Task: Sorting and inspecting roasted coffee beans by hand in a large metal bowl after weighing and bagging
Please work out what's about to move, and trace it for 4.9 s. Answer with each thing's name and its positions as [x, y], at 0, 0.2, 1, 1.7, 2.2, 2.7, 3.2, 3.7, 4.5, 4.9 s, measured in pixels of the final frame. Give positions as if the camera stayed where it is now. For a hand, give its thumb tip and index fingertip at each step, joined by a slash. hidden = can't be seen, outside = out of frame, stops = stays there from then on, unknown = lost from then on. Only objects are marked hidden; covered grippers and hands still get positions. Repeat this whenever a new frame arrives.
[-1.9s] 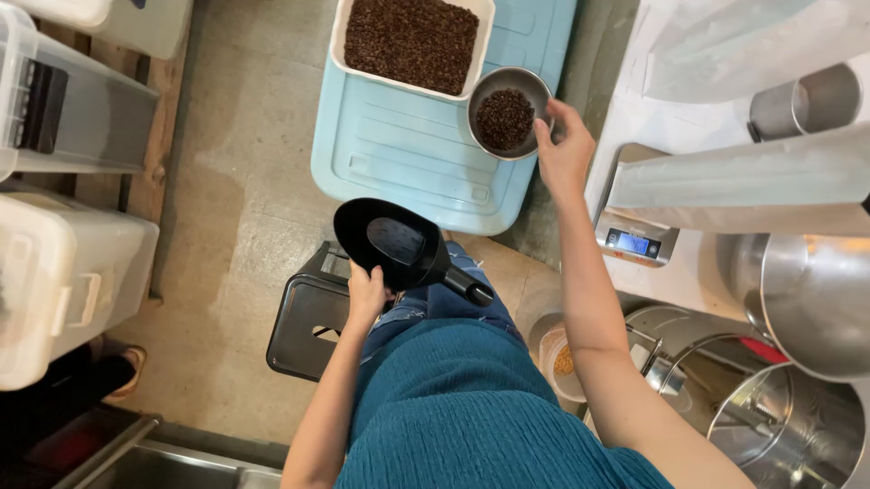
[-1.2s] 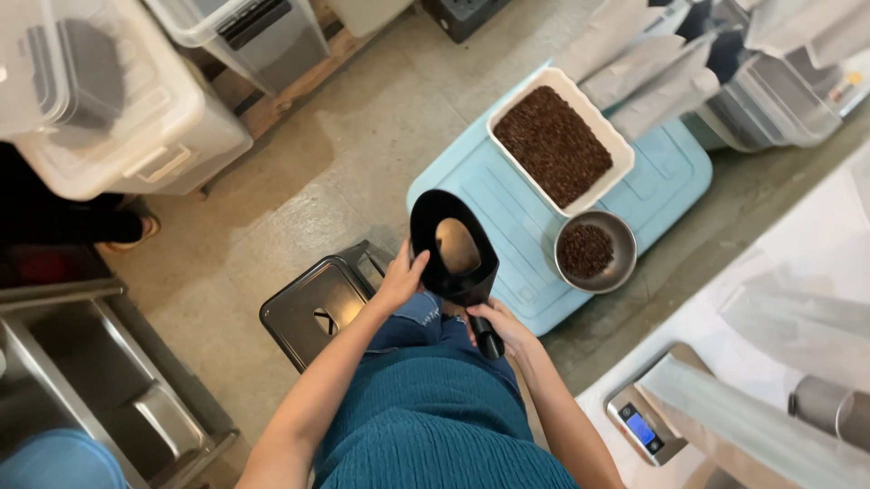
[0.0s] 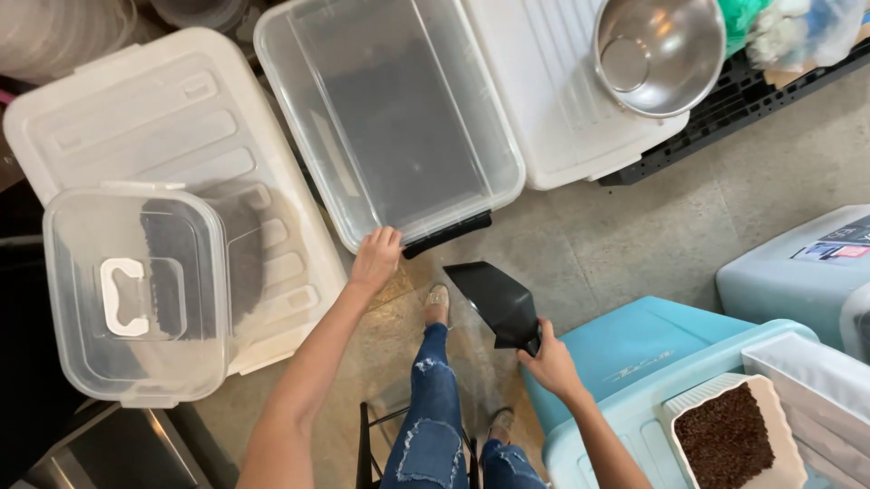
black plastic funnel scoop: [498, 302] [480, 295] [431, 191] [421, 177] [511, 274] [613, 343] outside outside outside outside
clear rectangular bin lid: [387, 115] [383, 100] [409, 43] [375, 61] [397, 57] [412, 20] [412, 20] hidden hidden hidden
left hand: [403, 249]/[396, 238] [407, 232]/[395, 220] [372, 134]/[365, 120] [344, 157]/[335, 146] [365, 204]/[355, 194] [466, 250]/[463, 246] [577, 483]/[570, 475] outside outside outside
right hand: [520, 352]/[538, 322] [516, 344]/[527, 306] [453, 178]/[464, 174] [451, 181]/[450, 173] [561, 317]/[557, 305] [638, 423]/[614, 411] outside outside outside outside

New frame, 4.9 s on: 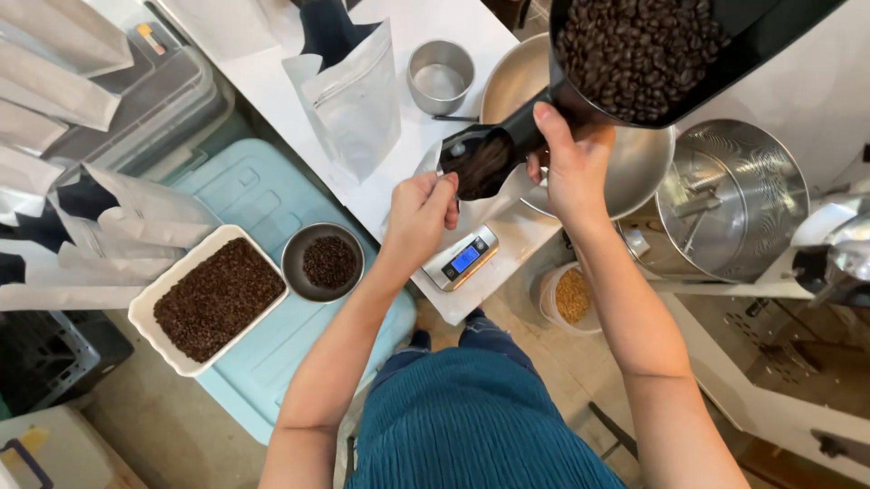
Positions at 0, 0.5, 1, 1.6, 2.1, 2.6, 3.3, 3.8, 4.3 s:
black plastic funnel scoop: [646, 61] [736, 15] [735, 33] [741, 45] [709, 63] [694, 78] [617, 112] [618, 109] [521, 148]
white coffee bag: [478, 183] [531, 160] [545, 160] [522, 139] [510, 144] [510, 144] [510, 144] [519, 156] [462, 303]
left hand: [453, 174]/[456, 210] [498, 163]/[503, 201] [507, 162]/[513, 184] [483, 164]/[495, 177] [426, 199]/[449, 206] [422, 218]/[442, 223] [451, 163]/[471, 205] [496, 165]/[500, 197] [431, 341]/[459, 373]
right hand: [540, 99]/[551, 103] [633, 64]/[620, 92] [687, 45]/[655, 62] [717, 65]/[690, 82] [698, 89]/[663, 104] [685, 109]/[657, 115] [613, 137]/[589, 160] [623, 155]/[596, 171] [571, 211]/[535, 225]

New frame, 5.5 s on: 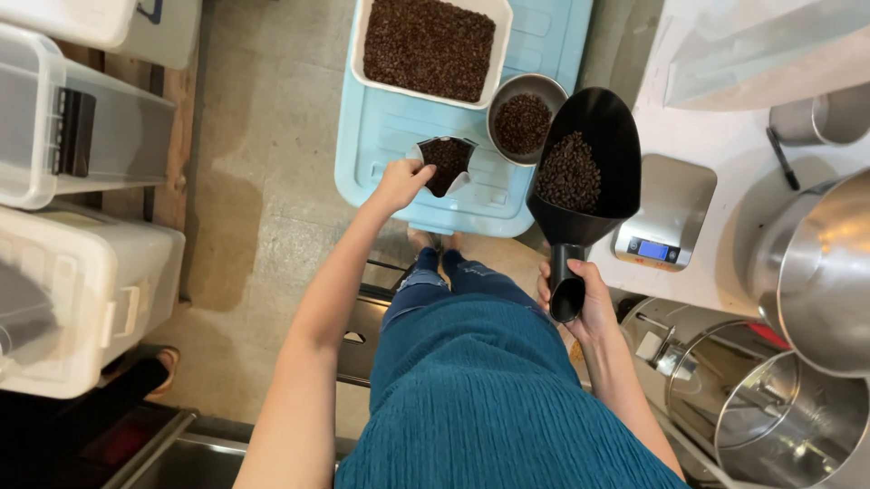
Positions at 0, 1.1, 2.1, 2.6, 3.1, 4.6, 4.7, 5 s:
black plastic funnel scoop: [585, 177] [495, 205] [205, 169] [174, 178] [64, 172] [410, 95] [448, 126] [560, 218]
white coffee bag: [444, 164] [404, 169] stops
clear rectangular bin lid: [24, 115] [24, 115] outside outside outside outside outside hidden
left hand: [435, 170]/[420, 185] [409, 244]/[405, 261] [120, 248]/[110, 240] [39, 247]/[30, 248] outside [305, 175]/[314, 162] [337, 192]/[348, 178] [457, 262]/[465, 250]
right hand: [573, 257]/[544, 255] [534, 280]/[503, 272] [263, 195]/[274, 204] [215, 190]/[227, 190] [110, 197]/[87, 154] [404, 195]/[420, 175] [437, 221]/[450, 203] [530, 298]/[541, 282]

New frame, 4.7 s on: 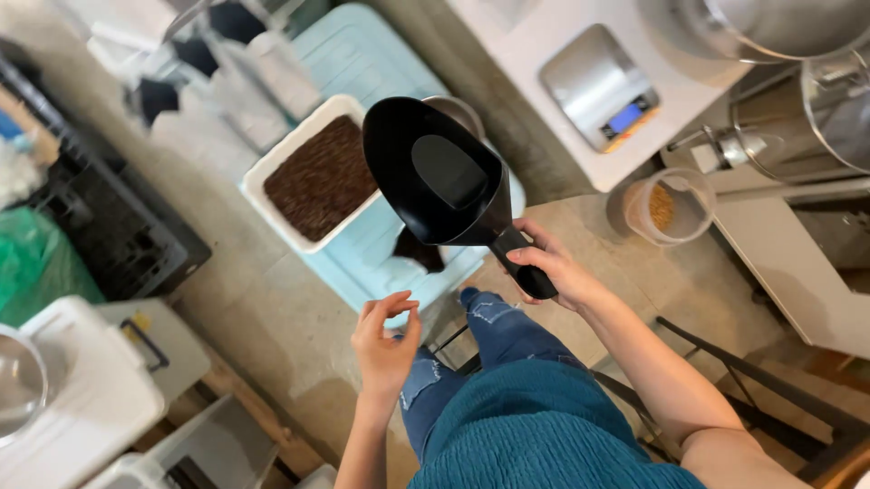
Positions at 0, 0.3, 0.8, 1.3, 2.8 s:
black plastic funnel scoop: [440, 177] [605, 143] [695, 142] [656, 170] [716, 228]
black metal stool: [457, 353] [487, 368] [518, 383] [538, 392] hidden
left hand: [413, 312]/[412, 295] [560, 265]/[557, 250] [681, 161]/[613, 154] [630, 180]/[625, 184] [668, 233]/[656, 205]
right hand: [513, 253]/[502, 228] [648, 229]/[636, 207] [730, 222]/[712, 203] [597, 325]/[600, 325] [658, 271]/[655, 267]

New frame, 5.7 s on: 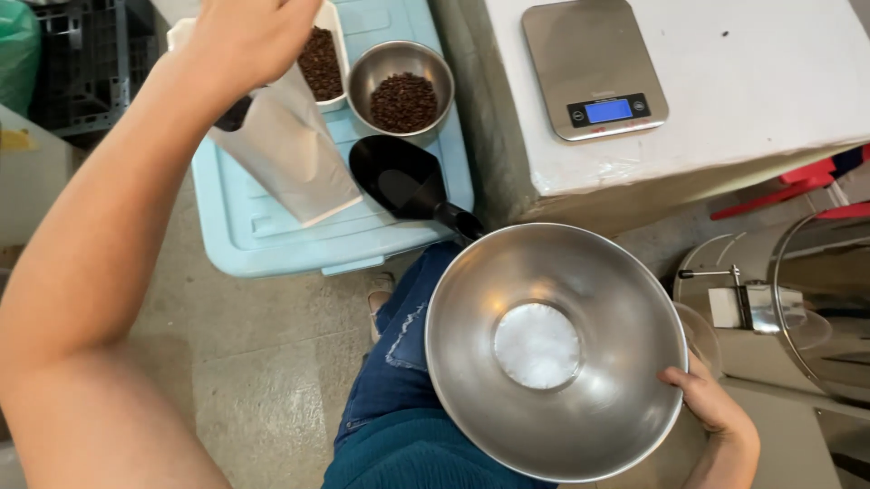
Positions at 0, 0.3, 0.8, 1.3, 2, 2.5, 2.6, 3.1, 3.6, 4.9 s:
white coffee bag: [283, 143] [267, 157] [295, 198] [298, 203] [277, 164] [289, 157] [285, 159] [273, 174] [247, 214] [394, 343]
large steel mixing bowl: [555, 353] [544, 351] [552, 342] [536, 343] [501, 338] stops
right hand: [669, 378]/[659, 345] [648, 384]/[646, 342] [648, 389]/[647, 354] [622, 398]/[629, 353] [592, 393]/[623, 356] [595, 375]/[648, 346] [594, 366]/[646, 335] [376, 224]/[344, 192] [254, 191]/[257, 192] [510, 378]/[528, 399]

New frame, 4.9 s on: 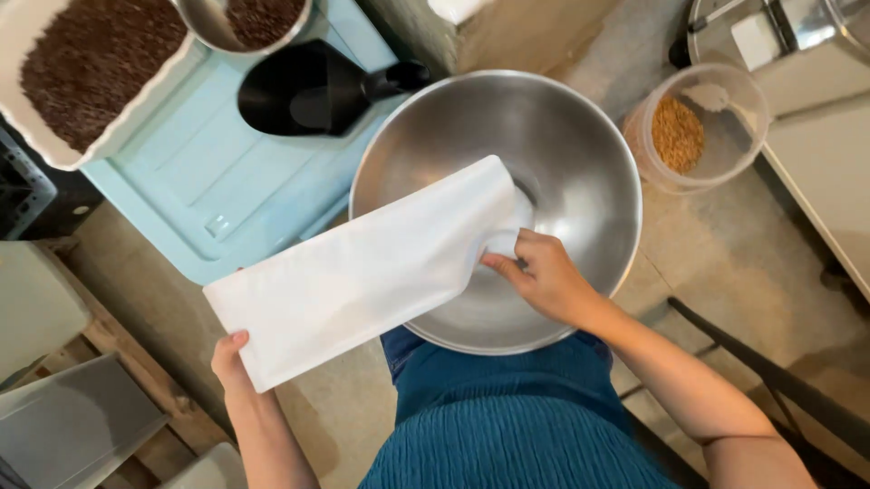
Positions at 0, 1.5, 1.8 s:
white coffee bag: [364, 272] [359, 258] [336, 263]
left hand: [240, 339]/[243, 285] [235, 250]/[224, 231] [212, 247]/[199, 212]
right hand: [485, 260]/[515, 272] [503, 257]/[488, 255] [487, 270]/[471, 269]

